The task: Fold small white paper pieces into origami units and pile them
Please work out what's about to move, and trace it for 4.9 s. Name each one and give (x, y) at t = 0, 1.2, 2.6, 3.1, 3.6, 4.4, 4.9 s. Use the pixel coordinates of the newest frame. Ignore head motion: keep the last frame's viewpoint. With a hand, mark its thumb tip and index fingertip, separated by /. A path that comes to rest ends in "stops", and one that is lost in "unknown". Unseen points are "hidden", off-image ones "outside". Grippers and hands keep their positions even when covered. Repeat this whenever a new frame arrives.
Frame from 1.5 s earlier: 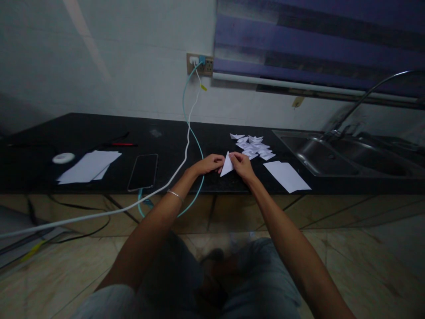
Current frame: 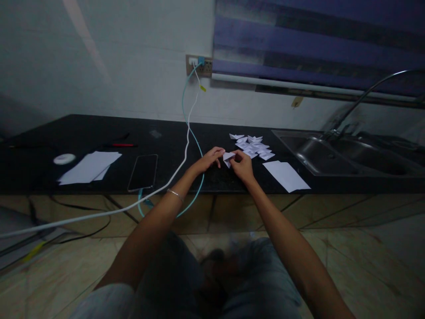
left hand: (225, 152)/(226, 153) (229, 165)/(227, 168) (226, 161)/(227, 150) (223, 158)/(224, 153) (224, 154)/(225, 157) (224, 153)/(221, 154) (224, 153)/(219, 154)

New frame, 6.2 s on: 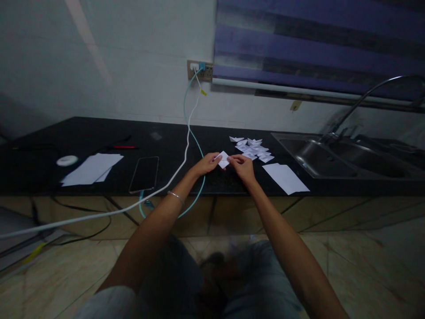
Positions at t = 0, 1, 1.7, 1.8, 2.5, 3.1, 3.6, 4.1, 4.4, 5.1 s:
left hand: (225, 157)/(227, 163) (228, 167)/(224, 173) (224, 157)/(221, 155) (224, 159)/(221, 154) (224, 160)/(226, 157) (223, 158)/(223, 156) (221, 153)/(224, 156) (227, 160)/(224, 171) (227, 161)/(222, 171) (226, 159)/(222, 174)

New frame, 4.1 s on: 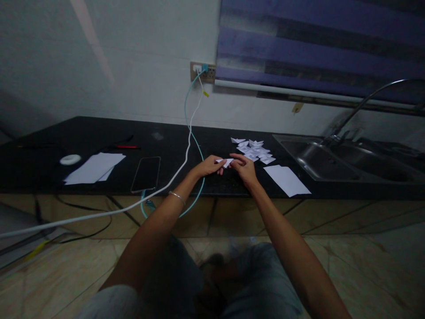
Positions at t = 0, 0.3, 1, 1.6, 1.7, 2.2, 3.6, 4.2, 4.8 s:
left hand: (228, 161)/(225, 172) (228, 162)/(223, 172) (227, 160)/(223, 175) (227, 157)/(225, 172) (228, 161)/(226, 171) (229, 163)/(230, 164) (228, 159)/(226, 159) (229, 157)/(227, 172) (228, 167)/(227, 173)
right hand: (232, 162)/(230, 155) (230, 161)/(229, 159) (231, 162)/(231, 160) (230, 161)/(230, 157) (229, 162)/(230, 156) (227, 161)/(232, 164) (228, 162)/(225, 159) stops

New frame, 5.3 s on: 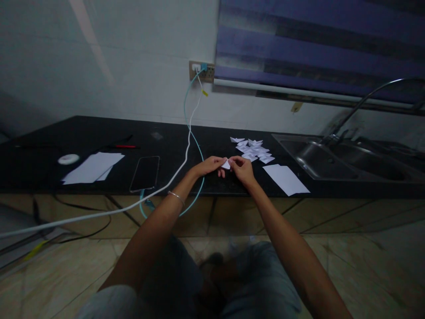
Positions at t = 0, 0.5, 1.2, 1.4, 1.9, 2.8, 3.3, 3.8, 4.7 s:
left hand: (228, 160)/(229, 170) (227, 162)/(226, 171) (226, 156)/(228, 160) (223, 153)/(226, 157) (229, 161)/(223, 161) (228, 164)/(225, 156) (228, 164)/(226, 172) (227, 160)/(226, 170) (228, 167)/(229, 167)

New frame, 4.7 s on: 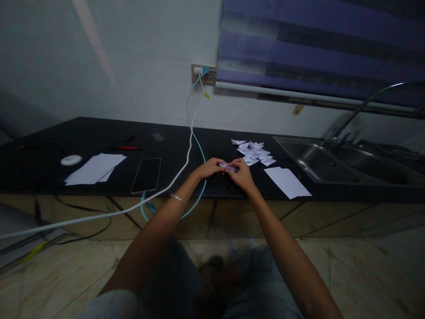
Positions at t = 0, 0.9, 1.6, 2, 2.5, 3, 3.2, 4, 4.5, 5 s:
small folded white origami piece: (227, 167) hidden hidden hidden (237, 141) stops
left hand: (229, 169)/(230, 169) (224, 157)/(223, 163) stops
right hand: (228, 168)/(227, 167) (224, 141)/(223, 143) (228, 142)/(228, 144) unknown

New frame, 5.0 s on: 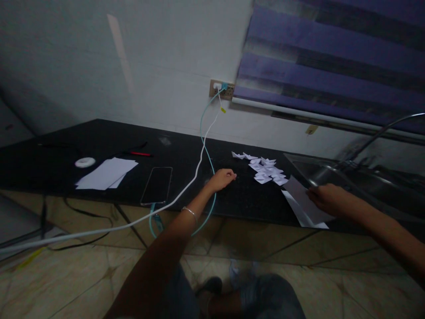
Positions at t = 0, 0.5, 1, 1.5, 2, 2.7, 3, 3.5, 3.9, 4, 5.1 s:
white paper sheet: (307, 200) (267, 177) (242, 177) (243, 181) (239, 187) (241, 188) (241, 188) (240, 185) stops
right hand: (308, 196)/(312, 202) (274, 173)/(278, 187) (246, 177)/(241, 172) (244, 183)/(243, 175) (242, 184)/(239, 178) (256, 173)/(255, 180) (266, 171)/(269, 184) (260, 171)/(254, 177) (243, 181)/(243, 184) stops

